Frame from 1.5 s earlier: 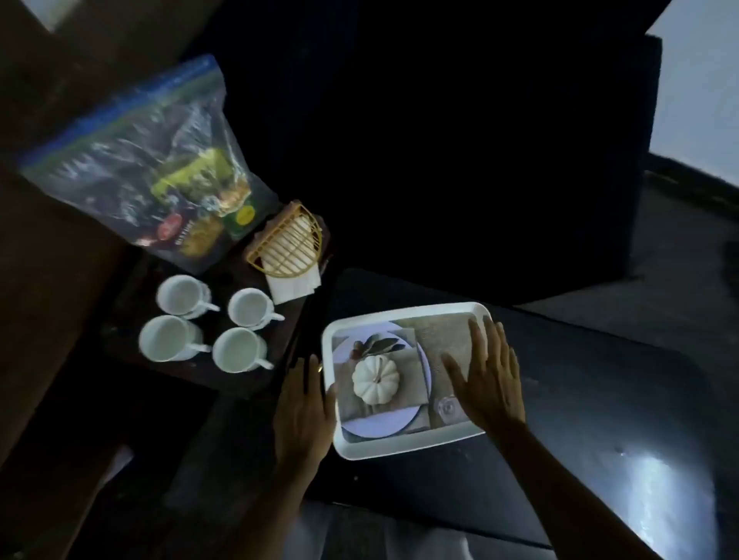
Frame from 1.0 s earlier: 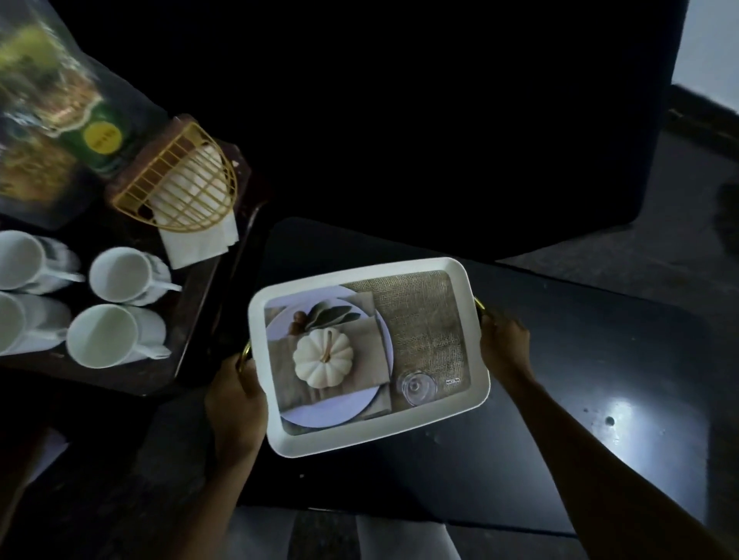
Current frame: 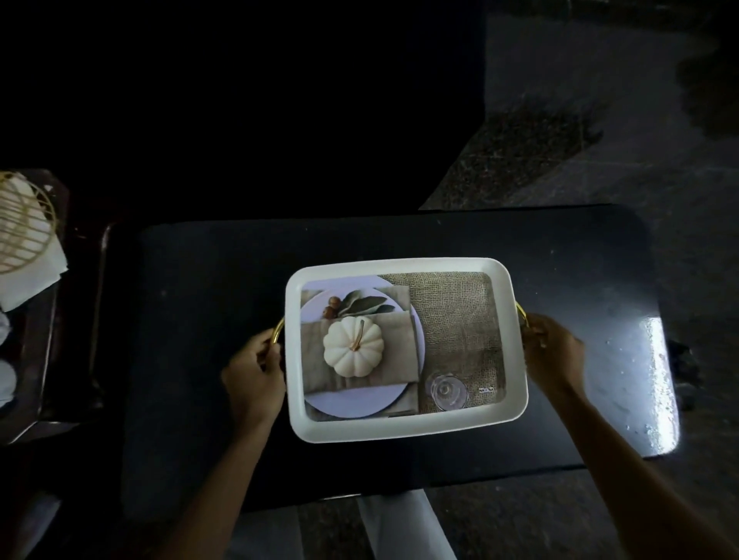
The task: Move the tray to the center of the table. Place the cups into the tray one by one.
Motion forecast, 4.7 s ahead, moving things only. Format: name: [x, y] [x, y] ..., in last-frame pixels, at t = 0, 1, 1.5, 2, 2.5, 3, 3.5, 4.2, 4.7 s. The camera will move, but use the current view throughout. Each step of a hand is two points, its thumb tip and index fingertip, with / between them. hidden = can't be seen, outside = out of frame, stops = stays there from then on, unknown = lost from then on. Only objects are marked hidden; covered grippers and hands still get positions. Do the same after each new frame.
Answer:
white tray with gold handles: [405, 350] [425, 341] stops
large white cup: [5, 383] [5, 383] [5, 383] outside [40, 417] [318, 397] [333, 395] [329, 400] [329, 400]
left hand: [273, 347]/[273, 331] [32, 435]/[46, 406] outside outside outside [276, 402]/[281, 393] [307, 398]/[310, 393] [190, 384]/[195, 368] outside
right hand: [524, 319]/[519, 322] [234, 361]/[230, 337] outside outside [58, 430]/[53, 416] [349, 408]/[342, 397] [361, 402]/[360, 393] [313, 393]/[302, 368] [30, 341]/[33, 316]

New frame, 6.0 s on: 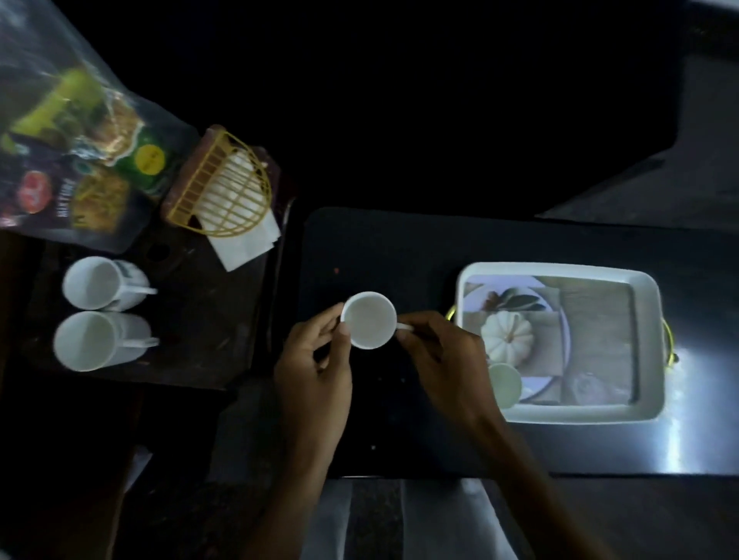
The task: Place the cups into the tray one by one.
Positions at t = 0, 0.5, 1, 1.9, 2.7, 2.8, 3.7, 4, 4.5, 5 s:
small white cup: [369, 320] [496, 325] [492, 333] stops
large white cup: [98, 341] [98, 341] [98, 341] [98, 341] [98, 341] [113, 336] [195, 347] [297, 341] [544, 355] [558, 382]
left hand: [342, 324]/[345, 303] [477, 322]/[478, 309] [480, 330]/[484, 319] [379, 375]/[351, 329] [69, 358]/[41, 329] [64, 354]/[45, 326] [136, 367]/[145, 341] [257, 365]/[257, 334] [516, 361]/[524, 339] [486, 364]/[494, 349]
right hand: [400, 332]/[395, 324] [529, 333]/[523, 328] [523, 338]/[520, 334] [390, 358]/[412, 300] [141, 366]/[147, 326] [144, 361]/[146, 333] [220, 350]/[215, 337] [329, 340]/[319, 334] [578, 363]/[578, 356] [598, 391]/[596, 386]

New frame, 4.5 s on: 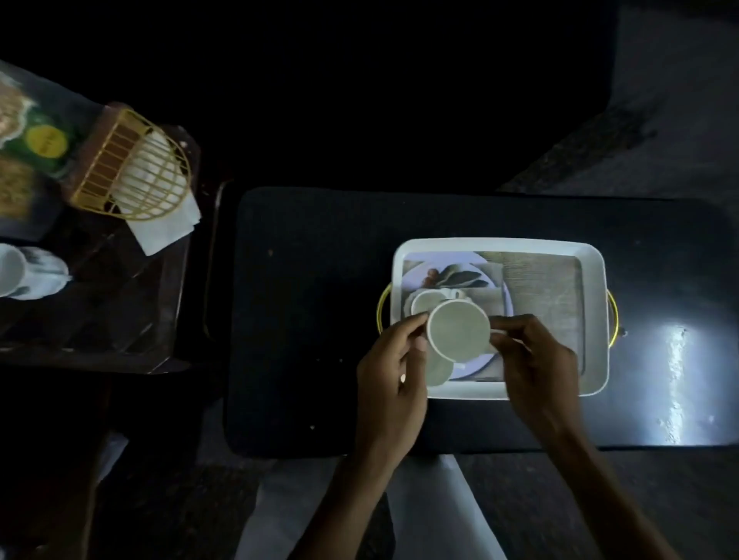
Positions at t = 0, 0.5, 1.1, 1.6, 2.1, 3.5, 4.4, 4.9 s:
large white cup: [458, 330] [497, 358] [489, 365] stops
small white cup: [27, 272] [27, 272] [27, 272] [27, 272] [27, 272] [119, 284] [508, 302] [497, 309]
left hand: [417, 336]/[429, 314] [401, 342]/[411, 326] [396, 356]/[404, 338] [345, 370]/[346, 341] [185, 349]/[163, 306] [72, 296]/[75, 278] [398, 338]/[405, 319] [380, 342]/[385, 324]
right hand: [496, 338]/[488, 330] [534, 366]/[530, 361] [525, 377]/[519, 367] [429, 378]/[452, 324] [217, 354]/[241, 287] [141, 290]/[141, 280] [537, 312]/[535, 310] [525, 321]/[520, 313]

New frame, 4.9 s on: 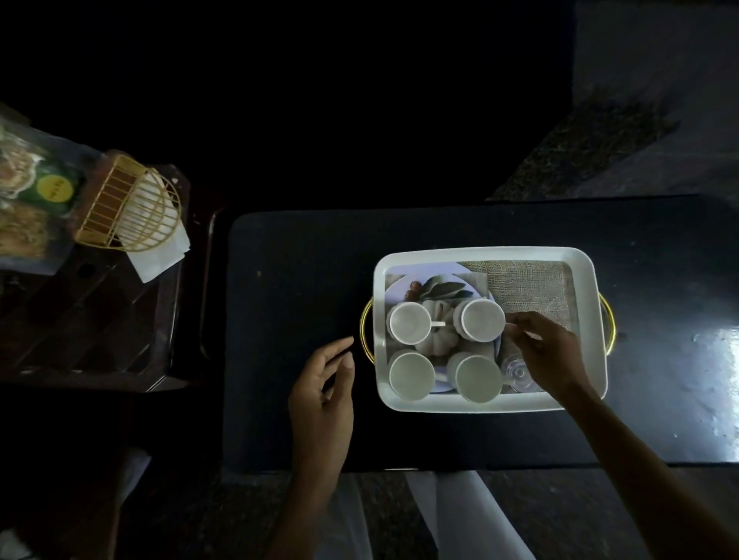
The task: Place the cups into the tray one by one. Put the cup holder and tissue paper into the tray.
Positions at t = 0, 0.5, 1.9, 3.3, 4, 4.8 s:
gold wire holder with wooden base: [127, 203] [127, 203] [179, 260] [565, 341] [555, 347] [555, 347]
left hand: [348, 356]/[352, 339] [199, 320]/[203, 300] [147, 273]/[127, 235] [578, 308]/[577, 307] [549, 324]/[532, 294] [184, 280]/[173, 253]
right hand: [510, 331]/[505, 323] [363, 329]/[372, 288] [158, 249]/[174, 229] [599, 354]/[592, 338] [560, 345]/[586, 310] [209, 285]/[243, 236]

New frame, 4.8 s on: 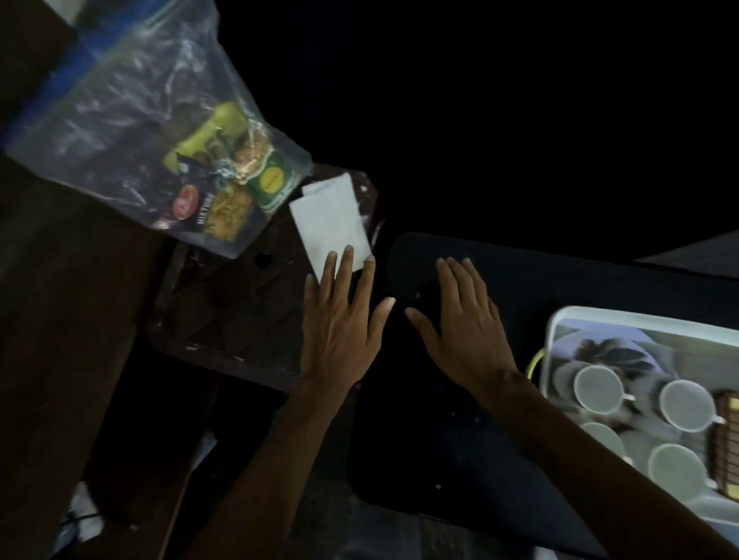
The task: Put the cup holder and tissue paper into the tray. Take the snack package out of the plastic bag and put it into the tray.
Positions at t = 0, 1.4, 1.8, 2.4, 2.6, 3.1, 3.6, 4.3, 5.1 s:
white folded tissue paper: [330, 225] [425, 335] [514, 357] [732, 415] outside outside outside stops
clear plastic bag with blue zip: [156, 127] [156, 127] [156, 127] [156, 127] [156, 127] [156, 127] [156, 127] [156, 127] [279, 200]
yellow snack packet: [208, 139] [208, 139] [208, 139] [208, 139] [208, 139] [208, 139] [208, 139] [208, 139] [138, 133]
left hand: [386, 297]/[366, 264] [400, 310]/[394, 300] [486, 332]/[488, 318] [728, 361]/[718, 351] outside outside [667, 382]/[658, 349] [346, 297]/[318, 247] [97, 195]/[121, 208]
right hand: [411, 307]/[444, 262] [460, 359]/[453, 362] [567, 380]/[557, 387] outside outside outside [736, 438]/outside [430, 354]/[469, 295] [358, 352]/[352, 334]

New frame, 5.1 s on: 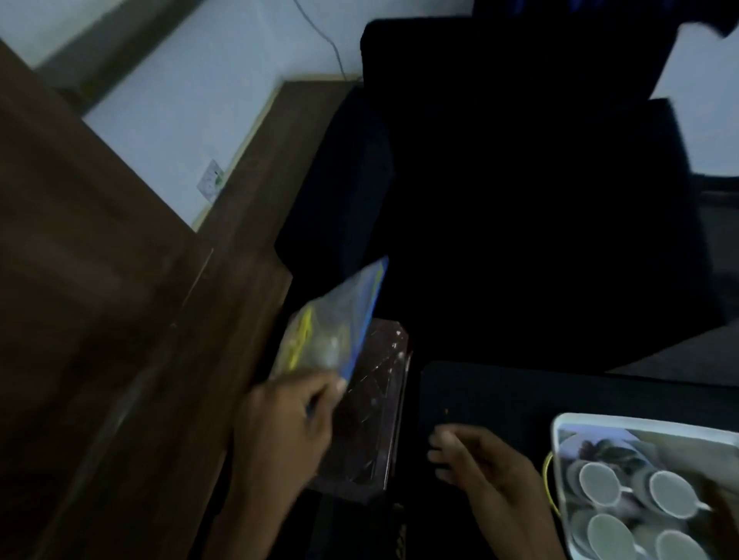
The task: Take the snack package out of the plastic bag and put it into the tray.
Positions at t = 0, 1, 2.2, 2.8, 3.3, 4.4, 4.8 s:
clear plastic bag with blue zip: [327, 335] [482, 496] [574, 491] [644, 508] [649, 527] hidden hidden
yellow snack packet: [303, 337] outside outside outside outside hidden hidden
left hand: [337, 388]/[336, 390] outside outside outside outside unknown
right hand: [437, 448]/[431, 440] outside unknown

